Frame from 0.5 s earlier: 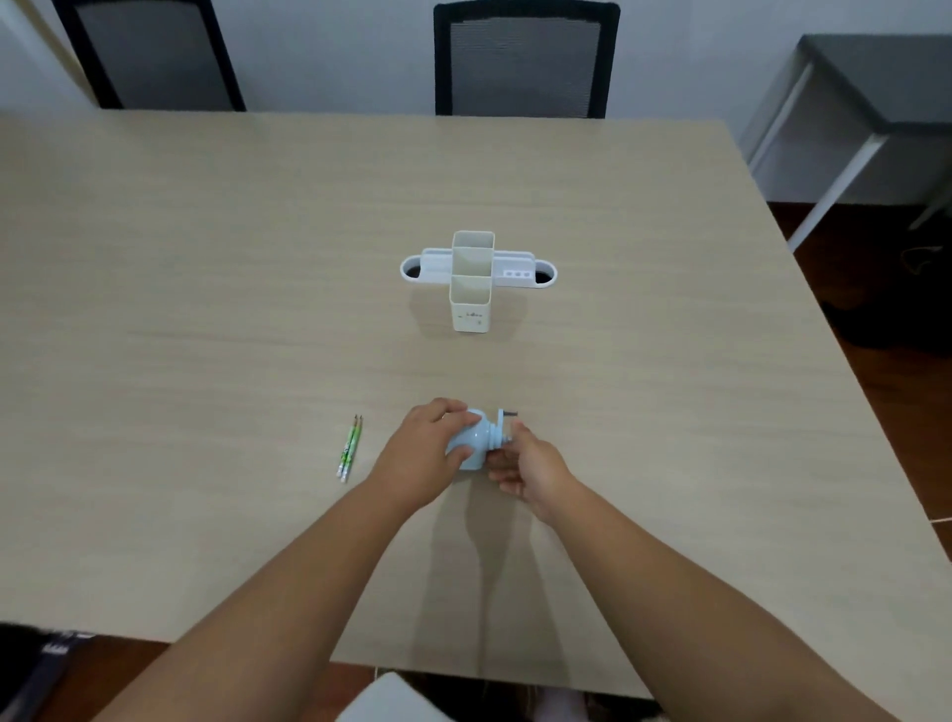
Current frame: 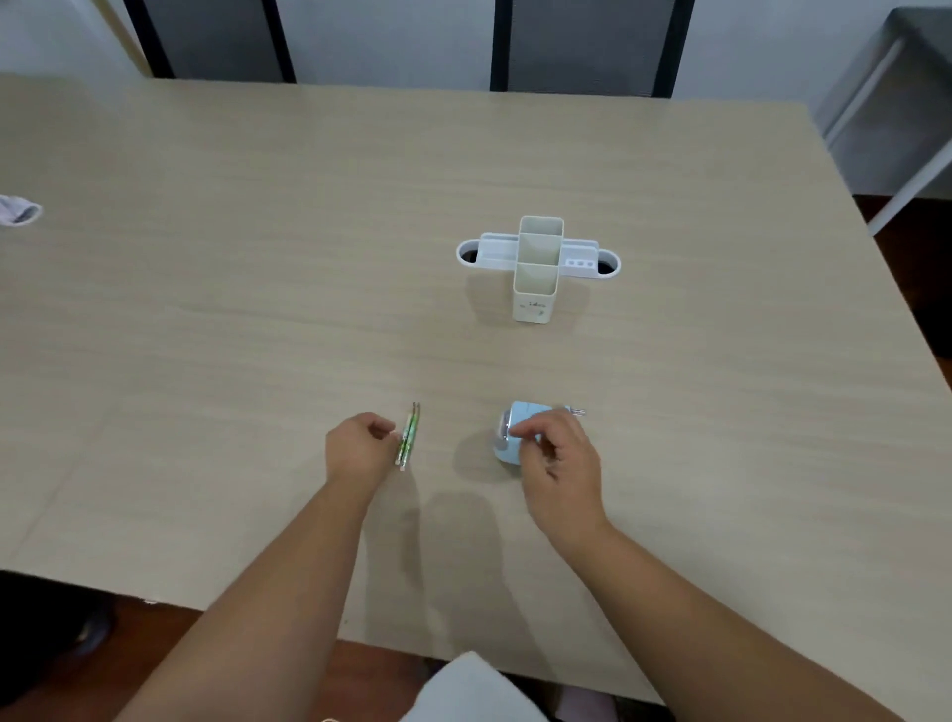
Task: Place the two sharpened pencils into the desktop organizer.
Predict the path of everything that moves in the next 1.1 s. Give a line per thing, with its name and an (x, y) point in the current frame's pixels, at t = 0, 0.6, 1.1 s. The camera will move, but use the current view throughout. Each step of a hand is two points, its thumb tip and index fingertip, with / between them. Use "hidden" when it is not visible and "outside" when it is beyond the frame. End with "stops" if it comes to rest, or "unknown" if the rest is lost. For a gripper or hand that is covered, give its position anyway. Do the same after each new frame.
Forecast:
green pencil: (406, 433) (403, 423) (443, 339)
green pencil: (411, 438) (437, 430) (514, 297)
left hand: (398, 440)/(396, 432) (398, 436)/(403, 421) (450, 343)/(446, 338)
right hand: (528, 440)/(511, 435) (441, 438)/(440, 424) (509, 303)/(510, 299)

